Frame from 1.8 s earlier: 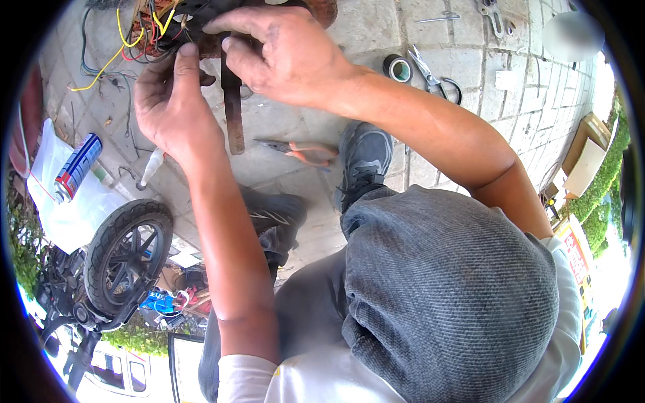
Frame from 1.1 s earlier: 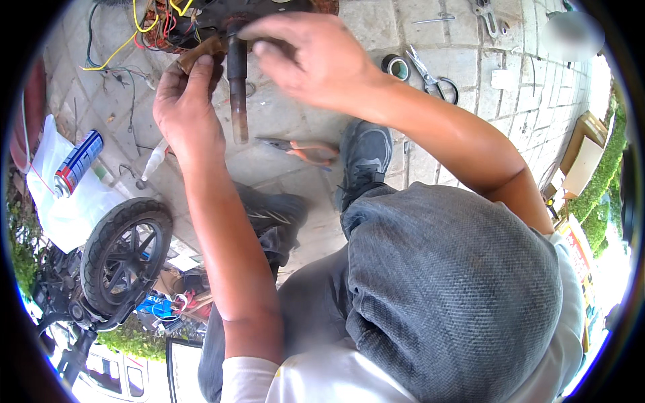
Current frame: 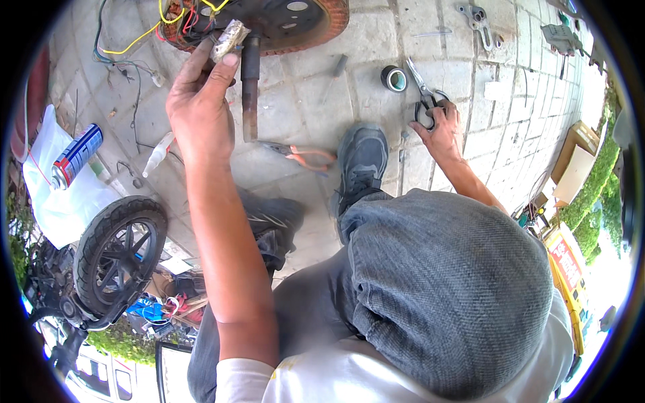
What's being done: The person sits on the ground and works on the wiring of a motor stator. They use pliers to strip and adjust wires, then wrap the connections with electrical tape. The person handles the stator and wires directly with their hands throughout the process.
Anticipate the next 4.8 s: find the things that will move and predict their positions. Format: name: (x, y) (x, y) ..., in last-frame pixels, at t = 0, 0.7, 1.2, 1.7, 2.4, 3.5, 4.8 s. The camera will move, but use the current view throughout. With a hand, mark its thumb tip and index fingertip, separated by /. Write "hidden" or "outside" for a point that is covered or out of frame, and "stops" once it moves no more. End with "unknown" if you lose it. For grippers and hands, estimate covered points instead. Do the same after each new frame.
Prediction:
orange-handled needle-nose pliers: (296, 154) (296, 154) (296, 161) (319, 76) (286, 67) (309, 49) (298, 36)
small brownish circuit board with wires: (230, 39) (227, 39) (232, 37) (225, 38) (215, 47) (228, 45) (228, 36)
left hand: (230, 54)/(216, 38) (219, 56)/(208, 42) (222, 56)/(216, 44) (217, 54)/(202, 44) (216, 50)/(205, 40) (212, 54)/(209, 40) (189, 49)/(194, 37)
right hand: (417, 122)/(431, 110) (365, 137)/(371, 128) (311, 169)/(314, 162) (343, 102)/(329, 77) (300, 83)/(299, 70) (331, 78)/(350, 68) (312, 66)/(331, 60)

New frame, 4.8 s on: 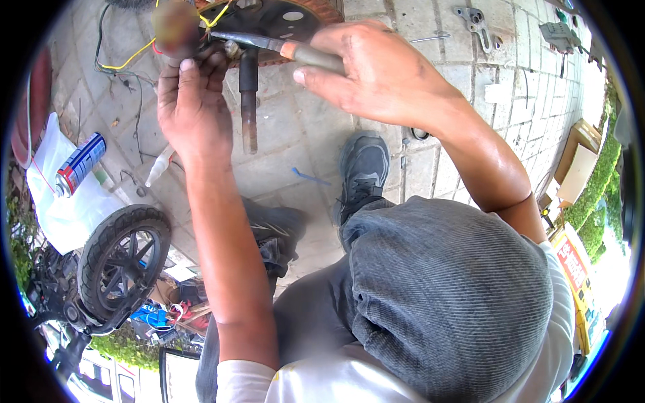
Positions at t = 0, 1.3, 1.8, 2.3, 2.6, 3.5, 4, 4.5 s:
orange-handled needle-nose pliers: (290, 49) (387, 120) (367, 120) stops
black-handled scissors: (419, 131) (419, 131) (429, 102) (387, 117) (251, 92) (269, 86) (275, 73) (282, 82)
small brownish circuit board with wires: (226, 47) (220, 59) (220, 53) (226, 54) (215, 58) (217, 62) (219, 50) (221, 52)
left hand: (188, 61)/(193, 48) (200, 68)/(200, 56) (207, 63)/(210, 56) (211, 63)/(218, 56) (202, 65)/(210, 60) (203, 65)/(207, 61) (200, 47)/(218, 43) (197, 46)/(215, 38)
right hand: (309, 76)/(328, 70) (399, 127)/(405, 120) (425, 120)/(439, 95) (411, 137)/(403, 115) (286, 109)/(317, 99) (273, 110)/(292, 82) (279, 97)/(315, 91) (286, 102)/(297, 77)

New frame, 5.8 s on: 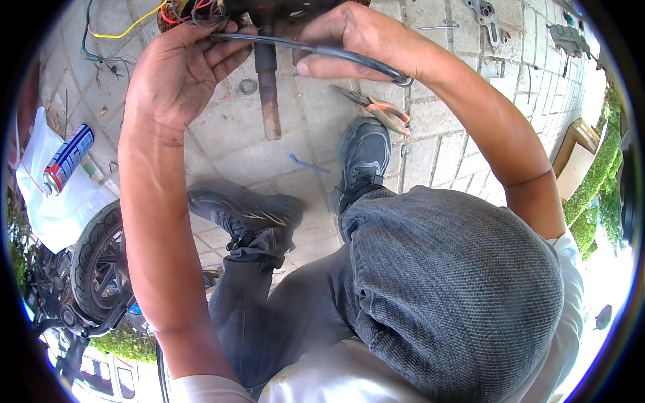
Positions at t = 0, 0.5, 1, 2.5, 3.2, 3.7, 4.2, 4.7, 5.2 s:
black-handled scissors: (319, 49) (318, 61) (324, 54) (320, 52) (324, 65) (330, 45) (328, 36) (320, 63) (328, 52)
right hand: (297, 76)/(301, 52) (304, 88)/(300, 65) (300, 79)/(325, 82) (303, 80)/(321, 82) (310, 93)/(328, 88) (323, 71)/(353, 75) (322, 63)/(348, 57) (320, 75)/(326, 66) (321, 74)/(347, 81)

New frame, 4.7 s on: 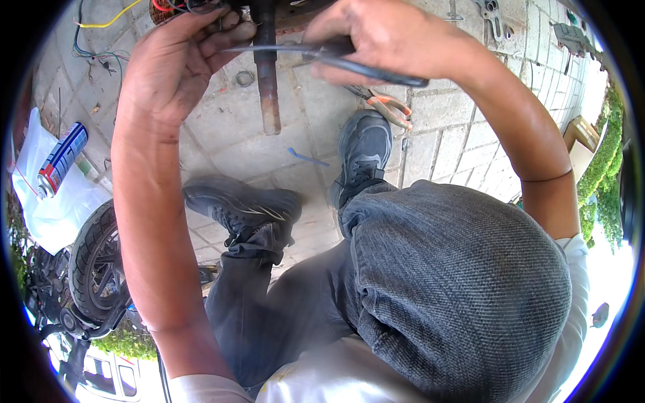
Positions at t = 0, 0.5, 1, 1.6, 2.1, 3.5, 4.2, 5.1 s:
black-handled scissors: (324, 53) (334, 42) (327, 40) (326, 39) (320, 40) (422, 89) (453, 96) (453, 96)
yellow wire: (121, 13) (121, 13) (121, 13) (121, 13) (121, 13) (168, 7) (183, 0) (182, 4)
left hand: (193, 18)/(215, 7) (192, 17)/(217, 4) (189, 18)/(215, 3) (189, 17)/(215, 4) (189, 15)/(211, 6) (130, 39)/(126, 30) (193, 35)/(191, 26) (197, 30)/(203, 19)
right hand: (323, 67)/(329, 57) (325, 65)/(352, 73) (311, 64)/(341, 65) (311, 64)/(337, 65) (315, 63)/(313, 46) (432, 112)/(432, 85) (225, 36)/(238, 42) (242, 28)/(238, 29)

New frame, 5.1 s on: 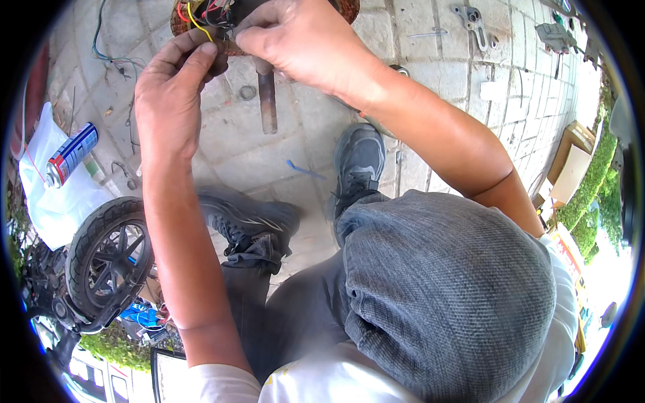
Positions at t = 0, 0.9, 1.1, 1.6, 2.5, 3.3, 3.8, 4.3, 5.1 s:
left hand: (208, 43)/(213, 34) (207, 39)/(205, 29) (208, 39)/(206, 31) (214, 39)/(212, 30) (199, 39)/(203, 34) (206, 34)/(210, 30) (212, 33)/(214, 30) (210, 33)/(223, 21) (215, 31)/(223, 23)
right hand: (246, 43)/(242, 44) (244, 37)/(226, 26) (244, 34)/(234, 26) (239, 30)/(230, 21) (236, 35)/(243, 26) (230, 41)/(235, 29) (231, 32)/(240, 21) (230, 26)/(238, 19) (234, 26)/(240, 28)

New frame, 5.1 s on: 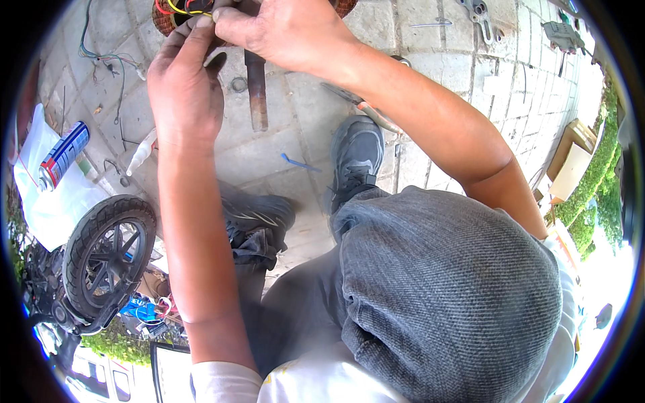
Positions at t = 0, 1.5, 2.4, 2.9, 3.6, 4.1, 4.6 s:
yellow wire: (186, 12) (190, 12) (192, 10) (187, 6) (198, 6) (198, 9) (221, 8)
left hand: (200, 23)/(210, 13) (198, 25)/(206, 16) (198, 24)/(207, 18) (207, 17)/(215, 14) (211, 14)/(229, 12) (202, 21)/(215, 15) (220, 21)/(220, 11)
right hand: (219, 17)/(226, 18) (234, 15)/(224, 11) (229, 29)/(231, 4) (227, 29)/(243, 25) (243, 24)/(240, 7) (235, 24)/(241, 9) (237, 17)/(252, 3)

